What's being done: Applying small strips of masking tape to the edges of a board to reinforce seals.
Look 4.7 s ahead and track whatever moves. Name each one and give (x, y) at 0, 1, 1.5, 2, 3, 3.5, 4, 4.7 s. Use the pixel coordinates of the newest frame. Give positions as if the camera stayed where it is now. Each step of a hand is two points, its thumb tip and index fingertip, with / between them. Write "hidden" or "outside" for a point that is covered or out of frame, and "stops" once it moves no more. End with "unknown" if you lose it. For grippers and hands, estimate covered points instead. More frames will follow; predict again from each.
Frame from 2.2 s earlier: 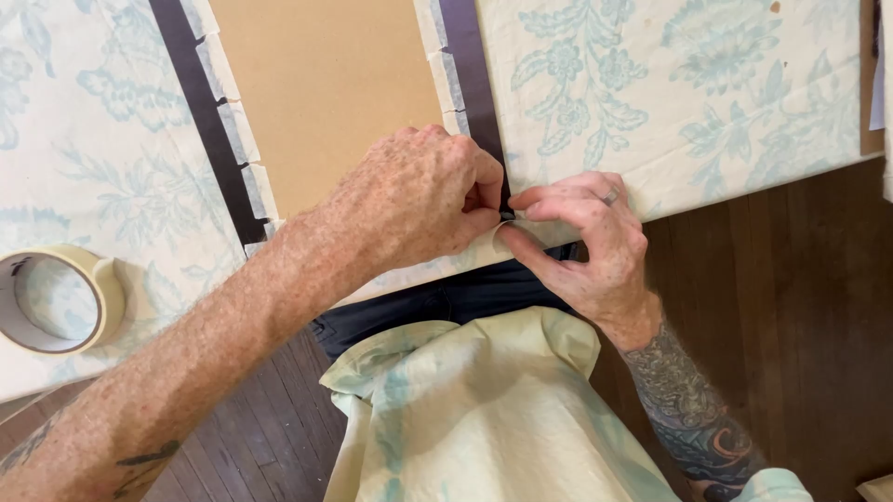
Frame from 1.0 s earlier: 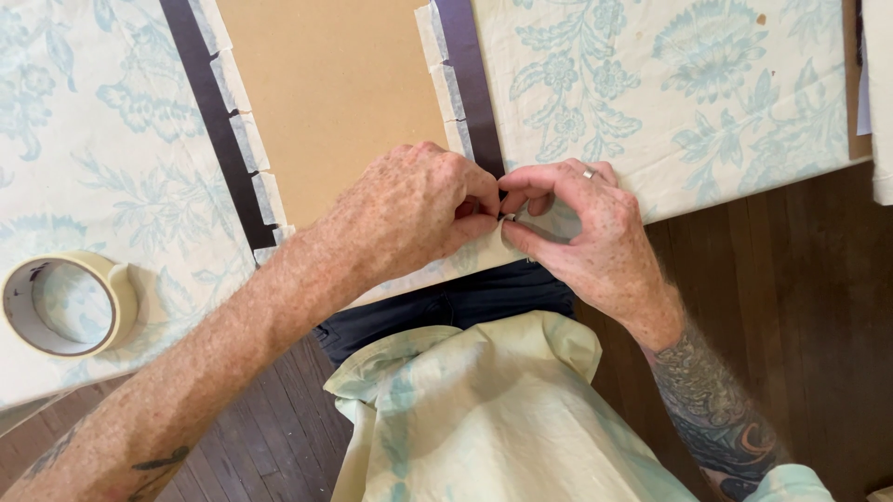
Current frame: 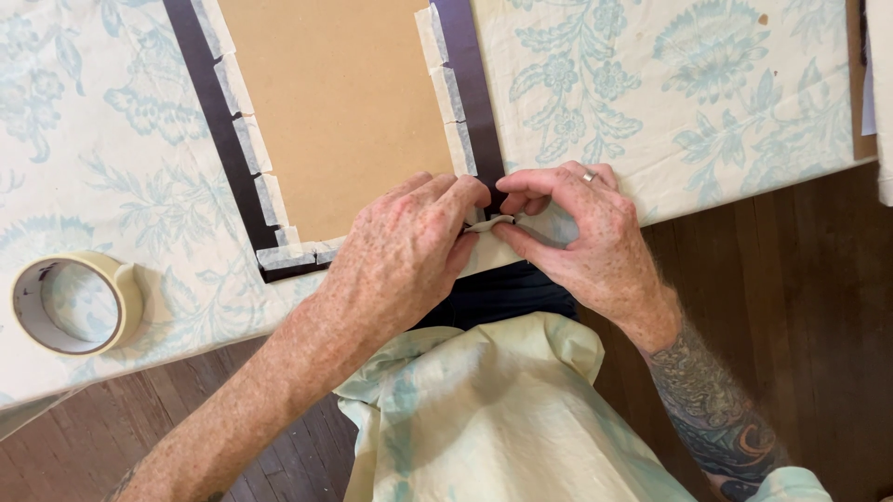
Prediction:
left hand: (465, 237)/(478, 210) (479, 238)/(481, 200) (473, 224)/(470, 213) (475, 227)/(478, 197) (492, 223)/(485, 222) (478, 218)/(478, 231) (472, 217)/(477, 235) (485, 222)/(481, 230)
right hand: (495, 226)/(502, 188) (497, 232)/(488, 197) (486, 226)/(486, 189) (491, 224)/(493, 183) (508, 240)/(514, 234) (503, 228)/(500, 215) (503, 218)/(504, 217) (522, 232)/(504, 220)

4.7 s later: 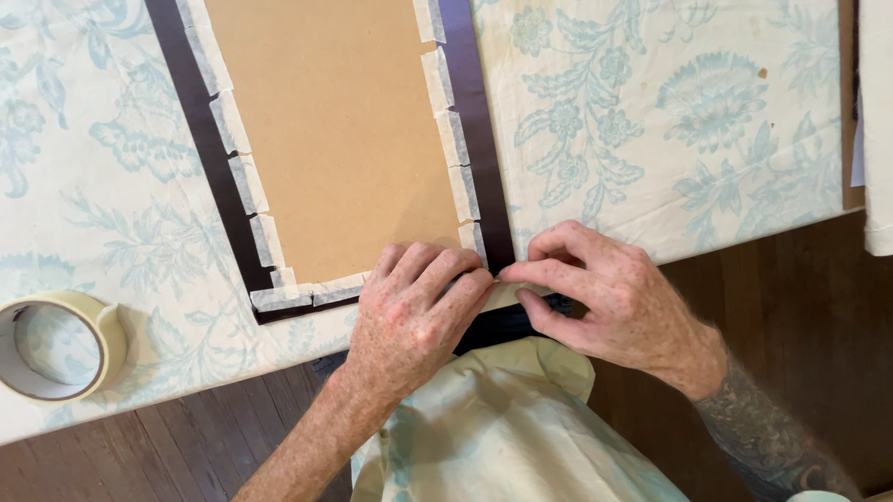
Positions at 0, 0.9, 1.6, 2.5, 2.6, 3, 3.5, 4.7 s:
small strip of masking tape: (497, 280) (497, 272) (492, 271) (486, 272) (487, 272) (481, 270) (481, 265) (481, 260)
left hand: (486, 274)/(481, 281) (495, 269)/(483, 274) (489, 269)/(478, 267) (461, 259)/(466, 263) (460, 260)/(465, 262) (455, 255)/(463, 260) (458, 251)/(457, 258) (454, 245)/(456, 248)
right hand: (522, 281)/(504, 270) (514, 274)/(510, 262) (501, 284)/(505, 274) (498, 288)/(501, 283) (495, 295)/(502, 283) (490, 290)/(508, 278) (490, 279)/(511, 269) (503, 261)/(515, 265)

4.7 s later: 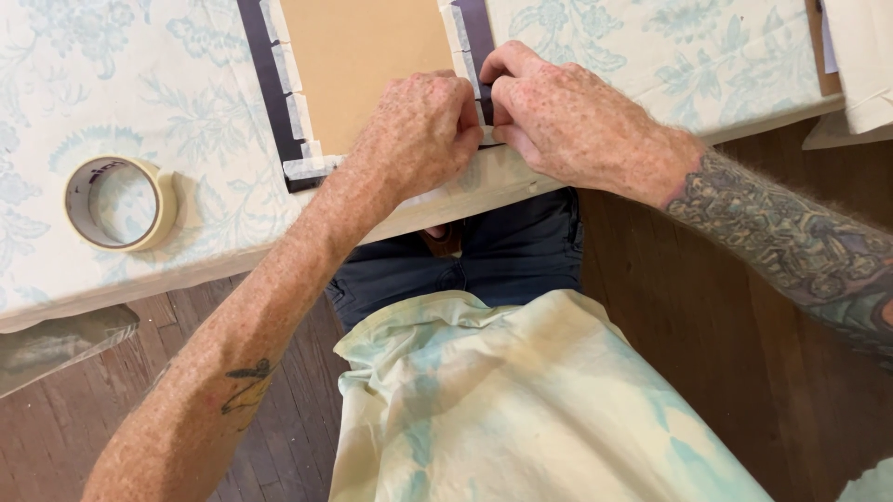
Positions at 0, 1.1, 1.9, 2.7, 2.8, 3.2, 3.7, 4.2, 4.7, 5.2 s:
left hand: (463, 128)/(465, 136) (463, 125)/(468, 131) (469, 118)/(468, 113) (513, 210)/(482, 127) (521, 228)/(492, 128) (529, 228)/(490, 125) (529, 226)/(489, 124) (542, 219)/(491, 113) (544, 208)/(488, 109) (517, 190)/(475, 129)
right hand: (506, 126)/(516, 130) (503, 122)/(517, 133) (502, 118)/(516, 134) (508, 118)/(520, 137) (504, 120)/(520, 133) (505, 123)/(517, 131) (507, 128)/(517, 127) (512, 125)/(540, 104) (544, 127)/(504, 113) (509, 125)/(511, 134)

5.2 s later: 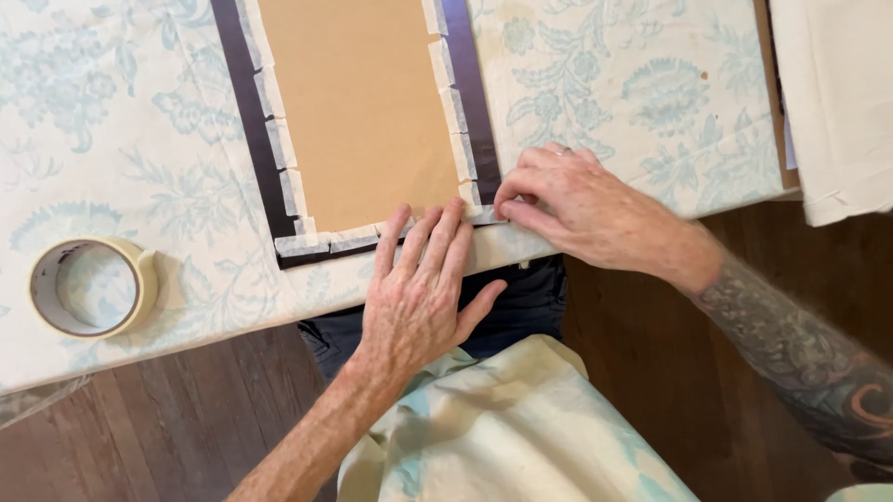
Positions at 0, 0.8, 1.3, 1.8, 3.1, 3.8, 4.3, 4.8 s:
tan board with dark paper border: (356, 86) (356, 86) (356, 86) (356, 86) (356, 86) (366, 60) outside outside
small strip of masking tape: (483, 216) (483, 216) (483, 216) (483, 216) (483, 216) (535, 167) hidden hidden
left hand: (507, 280)/(467, 220) (478, 271)/(450, 237) (473, 262)/(453, 234) (471, 259)/(452, 235) (270, 245)/(282, 200) (82, 228)/(86, 183) outside outside
right hand: (500, 216)/(500, 217) (465, 230)/(481, 233) (469, 211)/(492, 216) (464, 201)/(489, 204) (540, 201)/(518, 158) (562, 169)/(568, 124) outside outside

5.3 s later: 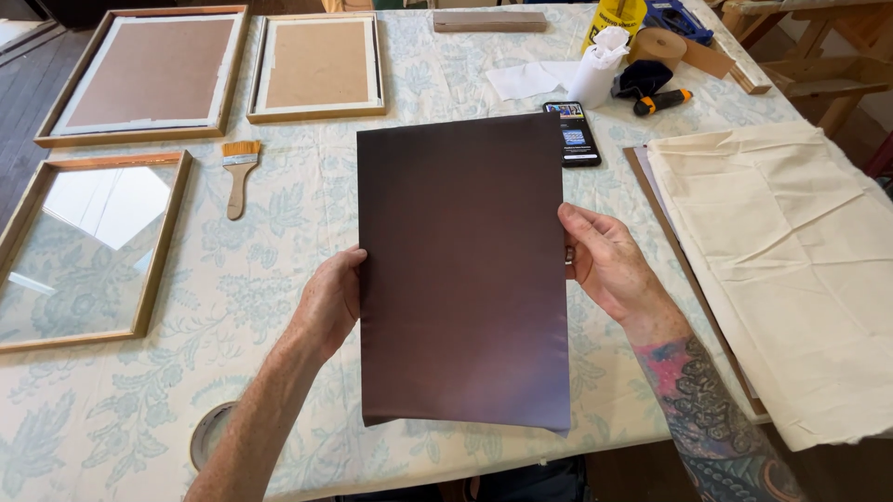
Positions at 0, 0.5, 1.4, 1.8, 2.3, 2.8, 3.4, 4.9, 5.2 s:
tan board with dark paper border: (463, 272) (466, 270) (458, 297) (438, 318) stops
small strip of masking tape: hidden hidden (555, 432) (515, 429) (514, 415) stops
left hand: (364, 252)/(389, 239) (361, 251)/(389, 241) (362, 335)/(387, 301) (354, 336)/(380, 317) (514, 476)/(501, 416) (533, 487)/(504, 412) (533, 478)/(504, 423) (521, 467)/(501, 419) outside/(519, 453)
right hand: (569, 211)/(546, 224) (573, 215)/(554, 223) (558, 316)/(526, 324) (527, 332)/(491, 335) (533, 421)/(533, 428) (508, 405)/(521, 414) (498, 405)/(512, 416) (542, 424)/(538, 423) (500, 305)/(489, 286)

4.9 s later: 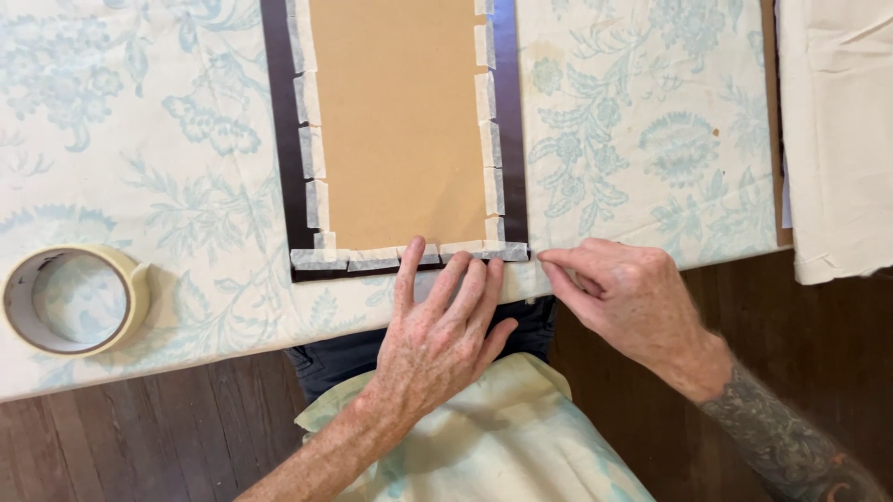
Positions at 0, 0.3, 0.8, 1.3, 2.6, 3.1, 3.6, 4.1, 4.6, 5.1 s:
tan board with dark paper border: (399, 100) (399, 100) (408, 109) (497, 104) (420, 162) (385, 116) (376, 118) stops
roll of masking tape: (74, 300) (74, 300) (74, 300) (74, 300) (74, 300) (74, 300) (74, 300) (166, 323) (169, 315) (187, 308)
small strip of masking tape: (508, 251) (508, 251) (514, 252) (319, 79) outside outside outside stops
left hand: (516, 314)/(495, 262) (534, 382)/(518, 304) (458, 332)/(436, 277) (344, 193)/(360, 193) (343, 259)/(343, 221) (294, 182)/(317, 177) (184, 317)/(106, 262) (218, 351)/(206, 313) (225, 312)/(230, 273) (246, 294)/(254, 282)
right hand: (549, 266)/(544, 265) (521, 88)/(500, 50) outside (643, 11)/(641, 39) (555, 307)/(567, 228) (523, 286)/(530, 207) (472, 279)/(462, 236) (225, 342)/(192, 268) (278, 289)/(274, 254) (259, 292)/(251, 255)

